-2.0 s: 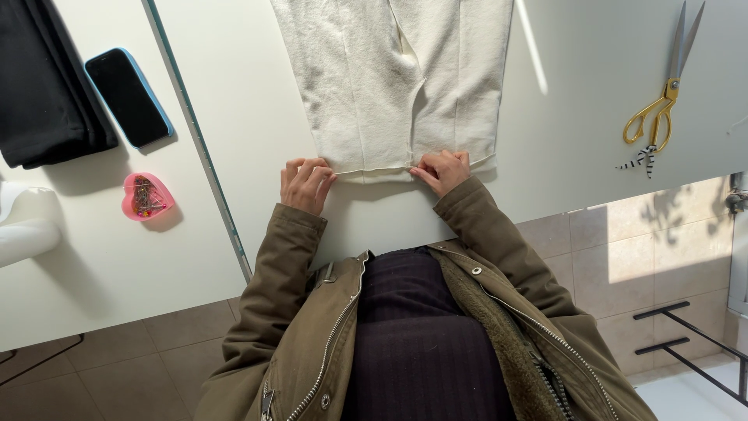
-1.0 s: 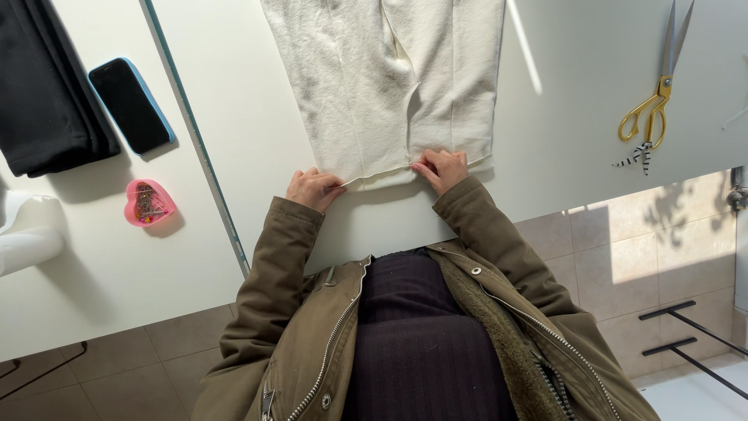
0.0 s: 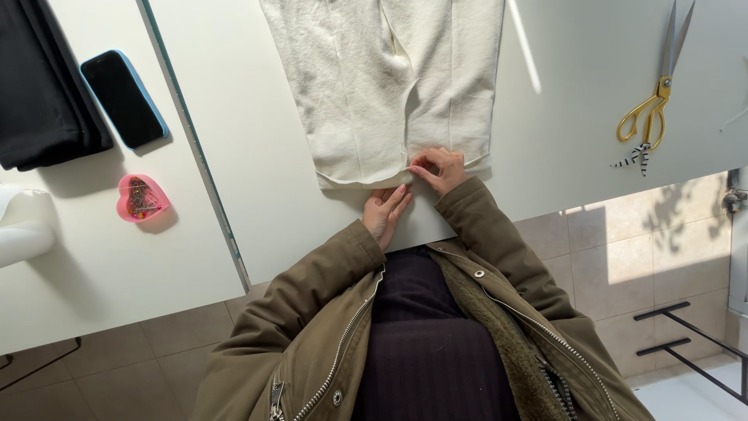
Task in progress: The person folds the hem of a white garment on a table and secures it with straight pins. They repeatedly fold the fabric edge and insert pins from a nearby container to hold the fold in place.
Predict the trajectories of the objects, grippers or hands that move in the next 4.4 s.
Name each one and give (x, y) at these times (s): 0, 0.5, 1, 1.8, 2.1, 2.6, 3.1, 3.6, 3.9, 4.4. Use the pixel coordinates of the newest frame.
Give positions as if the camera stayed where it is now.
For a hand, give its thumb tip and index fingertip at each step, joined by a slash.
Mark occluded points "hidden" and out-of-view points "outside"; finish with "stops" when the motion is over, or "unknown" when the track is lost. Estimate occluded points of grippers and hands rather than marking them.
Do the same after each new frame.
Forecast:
white fabric garment: (389, 82) (384, 84) (382, 83) (379, 82) (377, 83) (379, 83) (377, 81) (376, 71) (378, 55) (364, 54)
left hand: (401, 189)/(400, 173) (399, 176)/(405, 170) (393, 175)/(397, 169) (389, 174)/(393, 170) (389, 175)/(393, 170) (390, 174)/(392, 171) (387, 173)/(387, 169) (356, 170)/(361, 171) (335, 176)/(336, 185) (333, 174)/(331, 176)
right hand: (409, 169)/(413, 166) (404, 173)/(410, 168) (422, 177)/(430, 171) (441, 178)/(452, 176) (441, 174)/(455, 175) (442, 178)/(456, 177) (453, 175)/(467, 175) (437, 206)/(438, 185) (328, 208)/(317, 196) (221, 177)/(209, 191)

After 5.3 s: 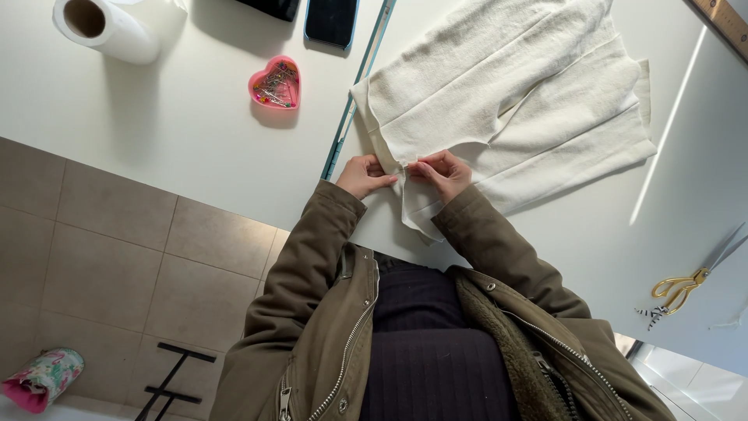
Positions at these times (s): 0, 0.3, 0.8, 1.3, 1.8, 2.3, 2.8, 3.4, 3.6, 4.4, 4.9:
right hand: (423, 163)/(422, 160) (418, 167)/(417, 165) (416, 169)/(415, 168) (418, 168)/(417, 167) (419, 166)/(420, 166) (414, 173)/(415, 170) (419, 170)/(420, 168) (409, 172)/(414, 167) stops

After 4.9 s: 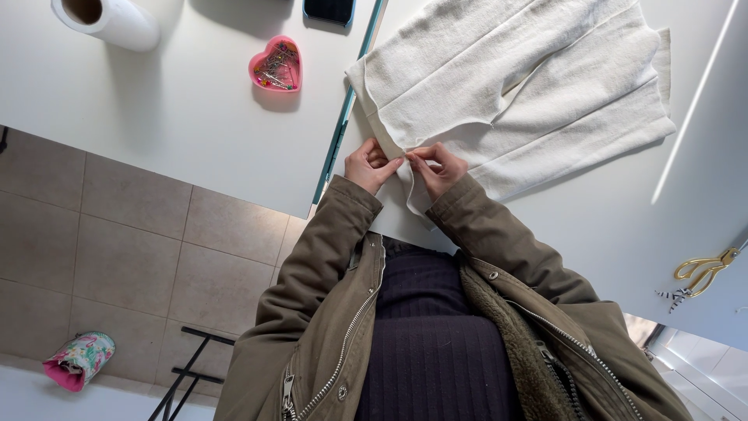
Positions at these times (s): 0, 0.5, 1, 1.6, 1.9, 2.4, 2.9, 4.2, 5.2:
white fabric garment: (510, 90) (507, 92) (508, 93) (508, 93) (507, 91) (509, 91) (507, 91) (529, 75) (531, 68)
left hand: (399, 161)/(391, 146) (398, 165)/(394, 147) (399, 167)/(397, 150) (400, 170)/(398, 153) (401, 170)/(399, 154) (401, 168)/(399, 152) (403, 169)/(402, 153) (458, 180)/(455, 173) (435, 135)/(439, 113)
right hand: (412, 160)/(415, 158) (423, 151)/(422, 149) (426, 150)/(422, 151) (425, 149)/(423, 153) (424, 151)/(423, 155) (423, 150)/(423, 147) (425, 145)/(425, 146) (564, 133)/(572, 128) (573, 163)/(576, 162)

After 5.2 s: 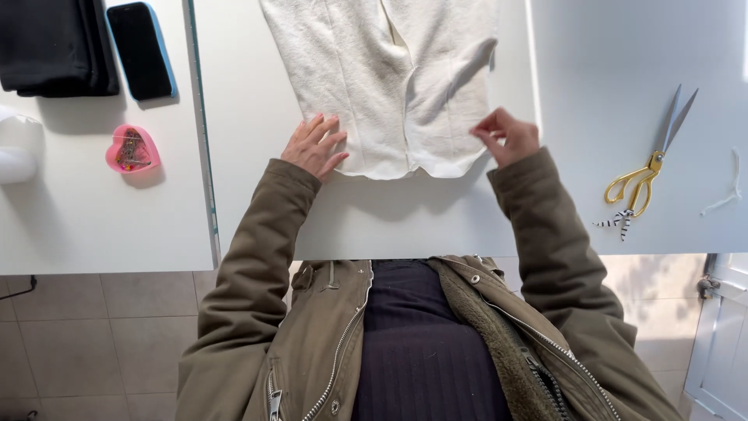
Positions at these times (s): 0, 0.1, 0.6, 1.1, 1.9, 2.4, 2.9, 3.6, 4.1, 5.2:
white fabric garment: (395, 68) (391, 73) (401, 75) (396, 78) (399, 82) (408, 87) (407, 94) (417, 93) stops
metal sewing pin: hidden hidden hidden hidden hidden (306, 163) (292, 171) (315, 162) stops
left hand: (345, 157)/(343, 135) (348, 168)/(346, 144) (408, 168)/(414, 119) (322, 116)/(366, 71) (331, 181)/(303, 163) (336, 199)/(337, 196) (327, 174)/(311, 175) (332, 180)/(327, 165) (332, 179)/(324, 169) (329, 172)/(323, 165)
right hand: (475, 134)/(478, 131) (460, 184)/(460, 181) (464, 200)/(464, 197) (461, 185)/(460, 176) (339, 157)/(343, 152) (336, 155)/(337, 150) (334, 160)/(334, 157) (350, 164)/(344, 160) (350, 162)/(344, 158) (343, 164)/(337, 159)

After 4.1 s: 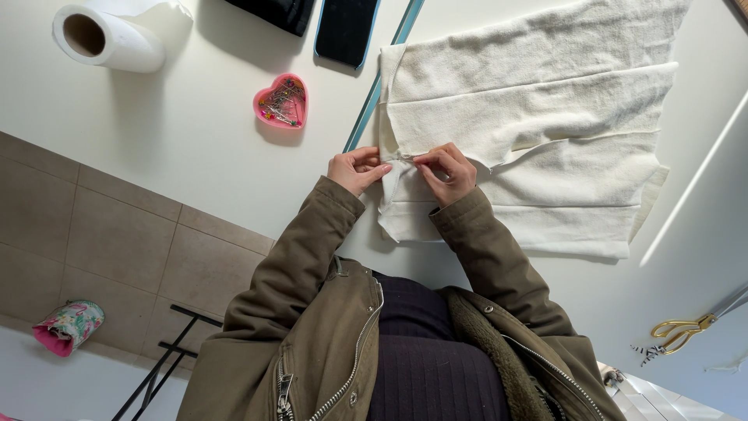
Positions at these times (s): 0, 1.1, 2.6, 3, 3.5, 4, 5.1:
white fabric garment: (524, 138) (526, 137) (527, 134) (526, 141) (532, 145) (535, 142) (530, 157)
left hand: (388, 168)/(383, 152) (390, 160)/(386, 150) (386, 153)/(378, 121) (393, 153)/(389, 112) (396, 163)/(400, 119) (393, 156)/(395, 107) (433, 89)/(454, 36)
right hand: (420, 166)/(418, 160) (411, 163)/(410, 156) (420, 149)/(426, 139) (394, 107)/(397, 105) (389, 74)/(400, 80) (394, 66)/(401, 57) (647, 68)/(655, 70)

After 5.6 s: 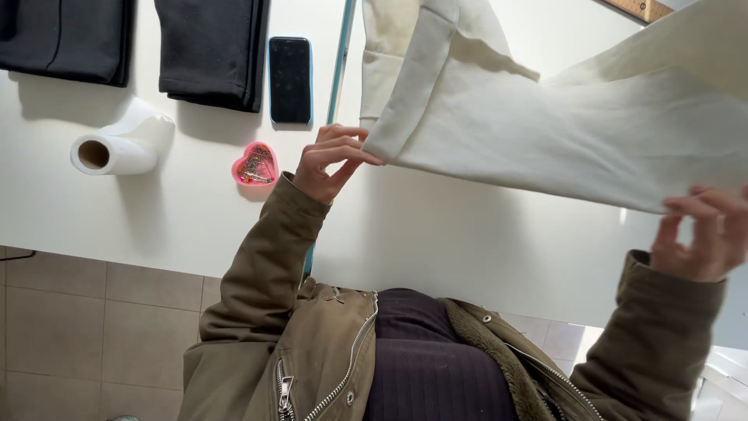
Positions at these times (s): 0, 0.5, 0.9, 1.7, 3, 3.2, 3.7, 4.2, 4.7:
white fabric garment: (543, 117) (484, 129) (478, 135) (472, 135) (475, 128) (480, 127) (452, 124) (482, 123) (462, 119)
metal sewing pin: hidden hidden hidden hidden hidden hidden hidden (290, 144) (418, 169)
left hand: (366, 158)/(376, 160) (366, 206)/(373, 186) (375, 208)/(370, 181) (367, 205)/(368, 191) (381, 206)/(375, 198) (378, 208)/(375, 201) (376, 203)/(382, 190) (385, 203)/(387, 190) (378, 206)/(373, 183)
right hand: (642, 223)/(634, 218) (421, 182)/(418, 175) (397, 184)/(394, 179) (399, 195)/(389, 177) (390, 184)/(386, 170) (440, 164)/(436, 154) (450, 112)/(463, 85) (288, 144)/(301, 135) (406, 159)/(406, 158)

